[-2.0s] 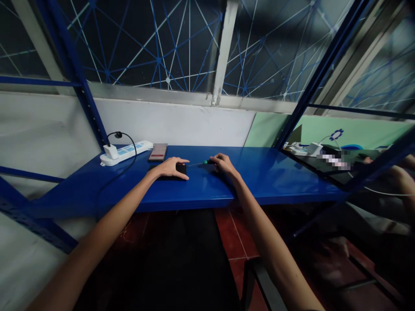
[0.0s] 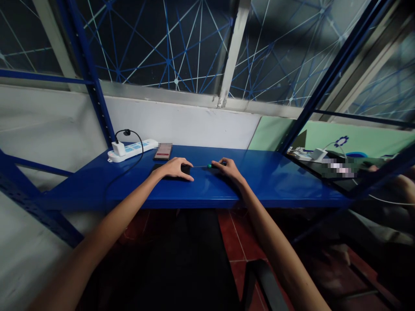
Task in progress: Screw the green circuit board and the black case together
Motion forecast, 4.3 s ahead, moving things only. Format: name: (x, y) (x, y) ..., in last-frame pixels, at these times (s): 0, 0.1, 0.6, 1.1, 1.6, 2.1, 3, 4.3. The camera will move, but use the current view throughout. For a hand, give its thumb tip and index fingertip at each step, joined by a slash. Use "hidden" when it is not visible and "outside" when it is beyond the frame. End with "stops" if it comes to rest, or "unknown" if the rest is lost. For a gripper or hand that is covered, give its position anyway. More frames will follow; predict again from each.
left hand: (193, 180)/(194, 168) (193, 180)/(194, 168) (192, 180)/(193, 168) (192, 180)/(193, 168) (192, 180)/(193, 168) (192, 180)/(193, 168) (192, 179)/(193, 168) (191, 166)/(188, 164)

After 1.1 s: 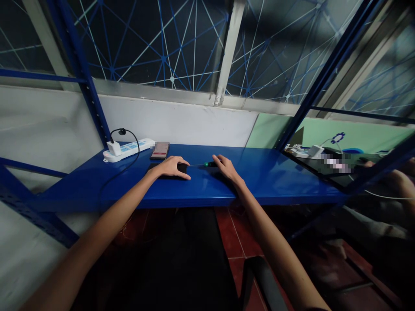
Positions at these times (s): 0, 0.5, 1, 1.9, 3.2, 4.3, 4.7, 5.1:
left hand: (189, 178)/(191, 167) (189, 179)/(190, 167) (189, 179)/(190, 167) (189, 178)/(191, 167) (188, 165)/(185, 162) (185, 162)/(184, 163) stops

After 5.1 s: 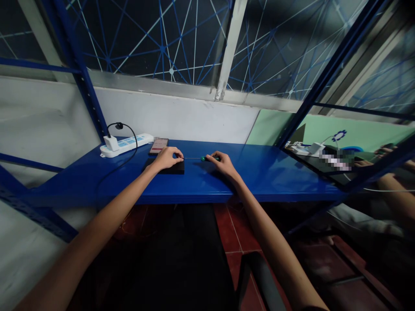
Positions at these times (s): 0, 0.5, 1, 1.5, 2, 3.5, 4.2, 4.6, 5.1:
green and black screwdriver: (205, 158) (213, 166) (210, 169) stops
left hand: (184, 159)/(183, 159) (182, 176)/(190, 160) (183, 176)/(190, 161) (183, 175)/(190, 162) (184, 176)/(190, 163) (186, 175)/(190, 162) (187, 176)/(190, 163) unknown
right hand: (207, 155)/(210, 160) (217, 162)/(220, 167) (214, 166)/(216, 170) (213, 166)/(215, 170) (213, 172)/(216, 169) (214, 167)/(218, 167) (215, 166)/(219, 171) stops

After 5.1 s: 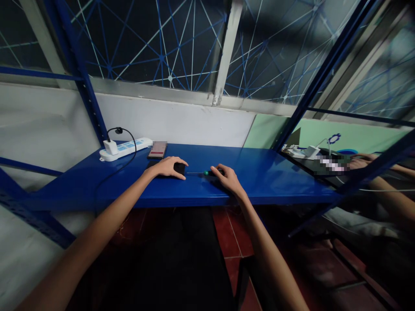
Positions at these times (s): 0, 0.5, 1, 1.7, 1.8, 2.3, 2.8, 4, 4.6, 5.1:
green and black screwdriver: (207, 173) (208, 172) (208, 173) (208, 173) (208, 172) (207, 172) (207, 172) (208, 174) (202, 159) (200, 163)
black case: (169, 169) (168, 169) (168, 169) (169, 169) (169, 169) (168, 169) (168, 169) (169, 170) (158, 166) (157, 168)
left hand: (185, 179)/(188, 167) (185, 179)/(188, 167) (185, 179)/(188, 167) (185, 179)/(188, 167) (185, 179)/(188, 167) (185, 179)/(188, 167) (185, 179)/(188, 167) (185, 178)/(188, 166) (178, 172)/(176, 156) (156, 172)/(158, 165)
right hand: (212, 169)/(216, 175) (212, 169)/(216, 172) (211, 171)/(216, 171) (213, 168)/(217, 176) (211, 171)/(215, 172) (211, 171)/(215, 171) (211, 171)/(216, 173) (213, 169)/(216, 176) (206, 155)/(208, 162) (203, 159)/(205, 165)

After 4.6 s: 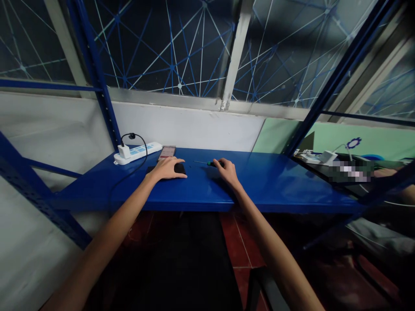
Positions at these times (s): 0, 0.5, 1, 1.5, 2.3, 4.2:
black case: (167, 170) (166, 171) (169, 172) (173, 175) (184, 168) (187, 169)
left hand: (186, 176)/(184, 161) (166, 176)/(167, 168) (179, 176)/(170, 170) (181, 188)/(175, 174) (199, 171)/(192, 166) (193, 167)/(192, 169)
right hand: (215, 160)/(216, 167) (212, 164)/(213, 170) (216, 162)/(217, 169) (217, 162)/(218, 168) (223, 162)/(223, 171) (219, 164)/(221, 173)

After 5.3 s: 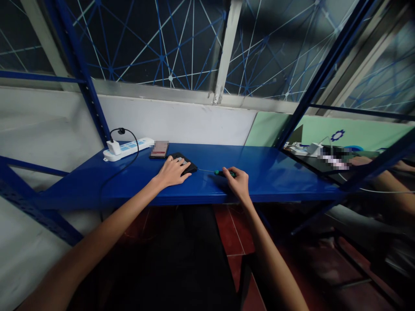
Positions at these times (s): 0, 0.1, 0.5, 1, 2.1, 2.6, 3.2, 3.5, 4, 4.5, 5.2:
black case: (180, 166) (180, 166) (180, 167) (178, 168) (174, 171) stops
left hand: (190, 173)/(190, 164) (192, 174)/(189, 165) (195, 177)/(184, 171) (190, 179)/(191, 162) (192, 183)/(188, 165) stops

